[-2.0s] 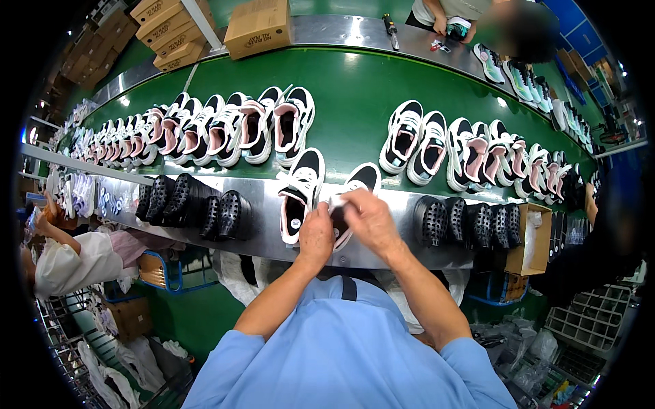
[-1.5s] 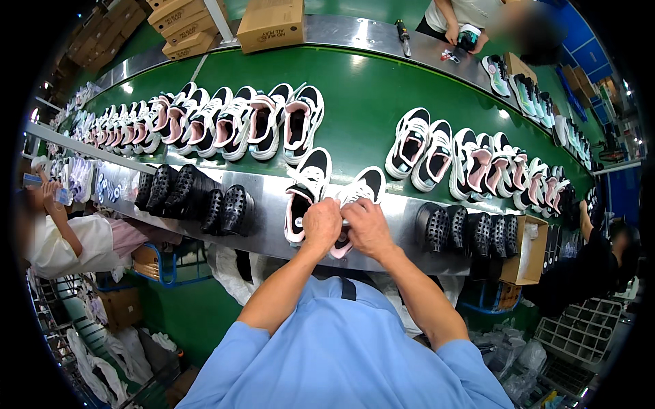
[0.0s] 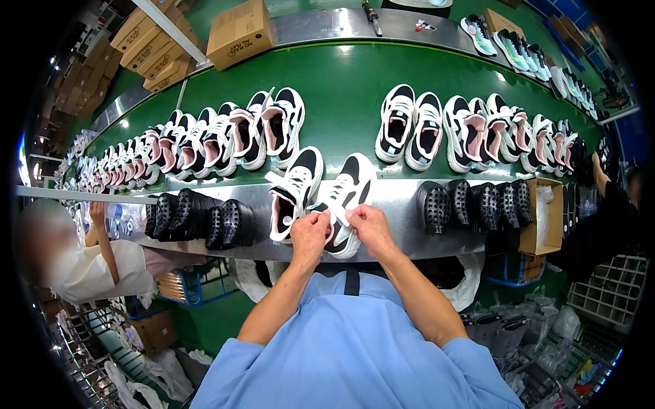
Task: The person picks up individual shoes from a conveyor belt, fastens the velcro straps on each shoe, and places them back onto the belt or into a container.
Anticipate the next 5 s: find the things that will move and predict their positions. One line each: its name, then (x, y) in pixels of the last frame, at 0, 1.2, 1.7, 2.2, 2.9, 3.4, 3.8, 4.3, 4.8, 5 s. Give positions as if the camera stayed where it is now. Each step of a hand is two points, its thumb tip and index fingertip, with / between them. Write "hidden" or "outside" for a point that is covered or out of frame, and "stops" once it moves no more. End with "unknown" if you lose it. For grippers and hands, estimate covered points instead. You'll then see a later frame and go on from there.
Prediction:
black and white sneaker with pink lining: (294, 192) (294, 186) (292, 188) (295, 191) (289, 200) (288, 200) (279, 202) (273, 223) (239, 255) (241, 256)
black and white sneaker with pink lining: (347, 201) (323, 195) stops
left hand: (327, 212)/(329, 225) (285, 202)/(278, 192) (283, 211)/(278, 197) (288, 215)/(286, 197) (276, 221)/(276, 209) (282, 228)/(282, 219) (282, 238)/(280, 220) (265, 263)/(256, 239) (222, 269)/(221, 233) (224, 267)/(228, 231)
right hand: (344, 213)/(346, 221) (299, 214)/(305, 179) (309, 205)/(294, 194) (303, 210)/(293, 197) (298, 216)/(289, 207) (298, 213)/(285, 207) (283, 217)/(294, 212) (271, 227)/(275, 219) (251, 252)/(266, 250) (254, 256)/(268, 251)

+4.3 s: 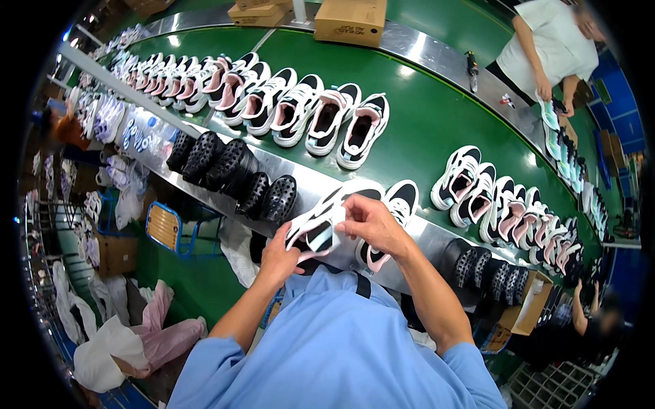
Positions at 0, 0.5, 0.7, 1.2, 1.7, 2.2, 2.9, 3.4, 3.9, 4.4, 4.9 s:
black and white sneaker with pink lining: (327, 220) (304, 246) (305, 247) (320, 245) (381, 205) (401, 151) (406, 147) stops
black and white sneaker with pink lining: (394, 217) (394, 217) (394, 217) (394, 217) (411, 221) (436, 162) stops
black and white sneaker with pink lining: (331, 120) (331, 120) (331, 120) (331, 120) (331, 120) (331, 120) (341, 158) (333, 202) stops
black and white sneaker with pink lining: (363, 130) (363, 130) (363, 130) (363, 130) (363, 130) (363, 130) (373, 174) (363, 232) (357, 231) (354, 223) (357, 236)
left hand: (295, 252)/(291, 224) (266, 249)/(286, 213) (272, 249)/(297, 216) (273, 272)/(283, 249) (362, 239)/(352, 231) (338, 213)/(340, 195) (357, 208)/(351, 195) (329, 259)/(328, 247) (332, 252)/(327, 245) (341, 239)/(330, 245) (346, 246)/(335, 251)
right hand: (337, 227)/(340, 220) (326, 251)/(334, 252) (323, 255)/(333, 253) (412, 252)/(419, 259) (369, 247)/(392, 242) (413, 178)/(420, 183) (404, 242)/(407, 237) (359, 253)/(371, 239) (354, 255)/(360, 236) (344, 248)/(347, 249) (366, 235)/(364, 242)

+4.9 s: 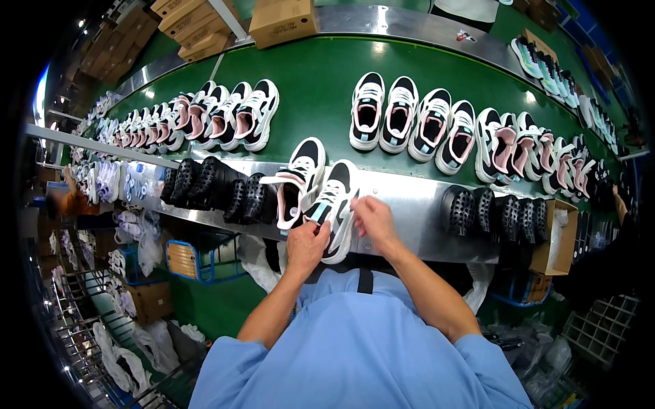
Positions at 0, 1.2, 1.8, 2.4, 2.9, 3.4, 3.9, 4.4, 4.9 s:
black and white sneaker with pink lining: (298, 182) (298, 182) (298, 182) (303, 185) (306, 182) (322, 187) (315, 185) (305, 188) (312, 199)
black and white sneaker with pink lining: (334, 209) (344, 185) (337, 184) (337, 192) stops
left hand: (330, 223)/(323, 231) (339, 209)/(333, 221) (330, 215)/(328, 208) (304, 230)/(305, 221) (315, 227)/(307, 227) (310, 197)/(305, 196) (316, 214)/(320, 205) (310, 229)/(312, 220) (311, 233)/(304, 216)
right hand: (344, 206)/(347, 215) (347, 216)/(350, 223) (350, 219)/(361, 211) (324, 199)/(328, 179) (337, 158)/(331, 160) (318, 196)/(320, 192) (335, 173)/(338, 178) (332, 173)/(338, 181) (320, 194)/(313, 191)

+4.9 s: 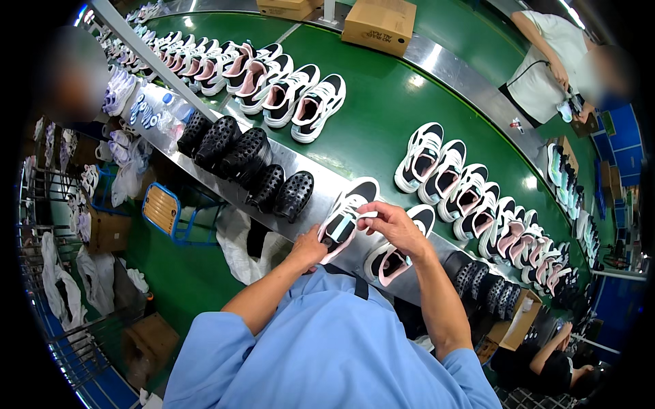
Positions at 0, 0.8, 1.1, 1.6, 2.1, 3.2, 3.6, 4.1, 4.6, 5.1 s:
black and white sneaker with pink lining: (419, 157) (419, 157) (419, 157) (419, 157) (419, 157) (419, 157) (420, 155) (412, 150) (404, 157) (404, 157)
black and white sneaker with pink lining: (442, 172) (442, 172) (442, 172) (442, 172) (442, 172) (442, 172) (442, 172) (433, 166) stops
black and white sneaker with pink lining: (345, 218) (334, 257) (333, 256) (340, 265) (369, 218) (350, 121) stops
black and white sneaker with pink lining: (400, 245) (400, 245) (400, 245) (400, 245) (399, 235) (383, 135) stops
black and white sneaker with pink lining: (463, 192) (463, 192) (463, 192) (463, 192) (463, 192) (463, 192) (463, 192) (463, 192) (457, 181) (452, 182)
black and white sneaker with pink lining: (478, 211) (478, 211) (478, 211) (478, 211) (478, 211) (478, 211) (478, 211) (478, 211) (478, 211) (468, 191)
left hand: (324, 246)/(321, 226) (301, 240)/(331, 213) (308, 240)/(334, 213) (302, 259)/(325, 234) (344, 251)/(338, 228) (389, 188)/(406, 179) (408, 189)/(419, 179) (412, 192)/(418, 179) (440, 216)/(448, 210) (449, 218)/(450, 213)
right hand: (365, 223)/(358, 216) (345, 243)/(347, 244) (349, 244)/(350, 248) (353, 242)/(360, 239) (388, 258)/(405, 247) (399, 289)/(401, 284) (402, 310)/(403, 306) (408, 315)/(407, 311) (414, 328)/(412, 324) (493, 305)/(499, 300)

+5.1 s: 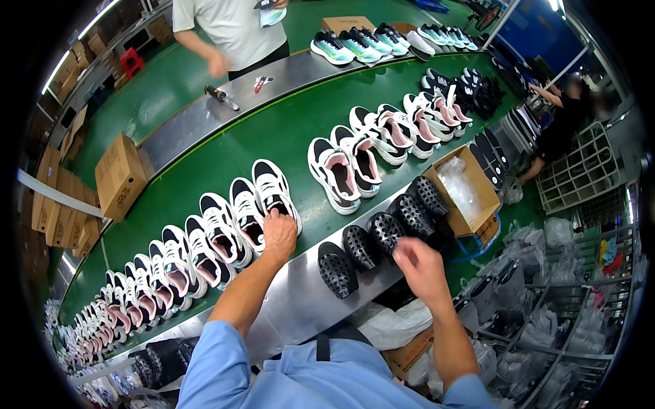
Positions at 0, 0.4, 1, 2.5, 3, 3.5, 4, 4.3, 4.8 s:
black and white sneaker with pink lining: (334, 175) (334, 174) (283, 344) (251, 332) stops
black and white sneaker with pink lining: (357, 162) (357, 158) (299, 303) (278, 294) (287, 291) (299, 293) (274, 296) stops
black perforated shoe insert: hidden hidden hidden hidden hidden hidden (132, 379) (132, 382) (188, 351)
left hand: (290, 232)/(287, 227) (269, 319)/(264, 308) (272, 350)/(246, 319) (270, 290)/(265, 297) (291, 304)/(286, 290) (265, 342)/(238, 323) (207, 367)/(197, 363) (153, 378)/(142, 381) (221, 378)/(197, 367)
right hand: (393, 254)/(398, 239) (351, 173)/(356, 167) (308, 336)/(313, 320) (327, 334)/(349, 324) (311, 318)/(316, 307) (308, 304)/(317, 299) (295, 329)/(304, 316) (267, 353)/(272, 341) (218, 348)/(223, 328)

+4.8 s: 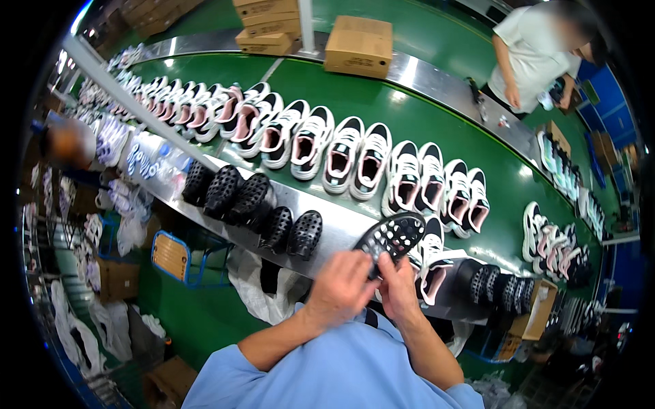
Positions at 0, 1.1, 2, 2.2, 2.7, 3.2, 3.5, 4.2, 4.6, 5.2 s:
black and white sneaker with pink lining: (405, 262) (395, 260) (395, 256) (397, 262) (393, 264) (401, 263) (401, 258) (380, 271) (382, 271) (376, 251)
black perforated shoe insert: (390, 240) (415, 290) hidden hidden hidden hidden hidden hidden hidden hidden
left hand: (366, 285)/(364, 258) (397, 260)/(402, 258) (383, 280)/(382, 253) (372, 269)/(376, 251) (372, 272)/(378, 258) (378, 277)/(392, 268) (379, 292)/(390, 283) (347, 281)/(362, 246) (349, 269)/(378, 243) (352, 271)/(346, 251)
right hand: (385, 258)/(387, 245) (414, 311)/(428, 314) (404, 279)/(418, 266) (399, 284)/(408, 264) (392, 275)/(396, 267) (407, 277)/(412, 268) (406, 273)/(410, 268) (392, 278)/(392, 277) (379, 272)/(380, 269) (411, 267)/(413, 265)

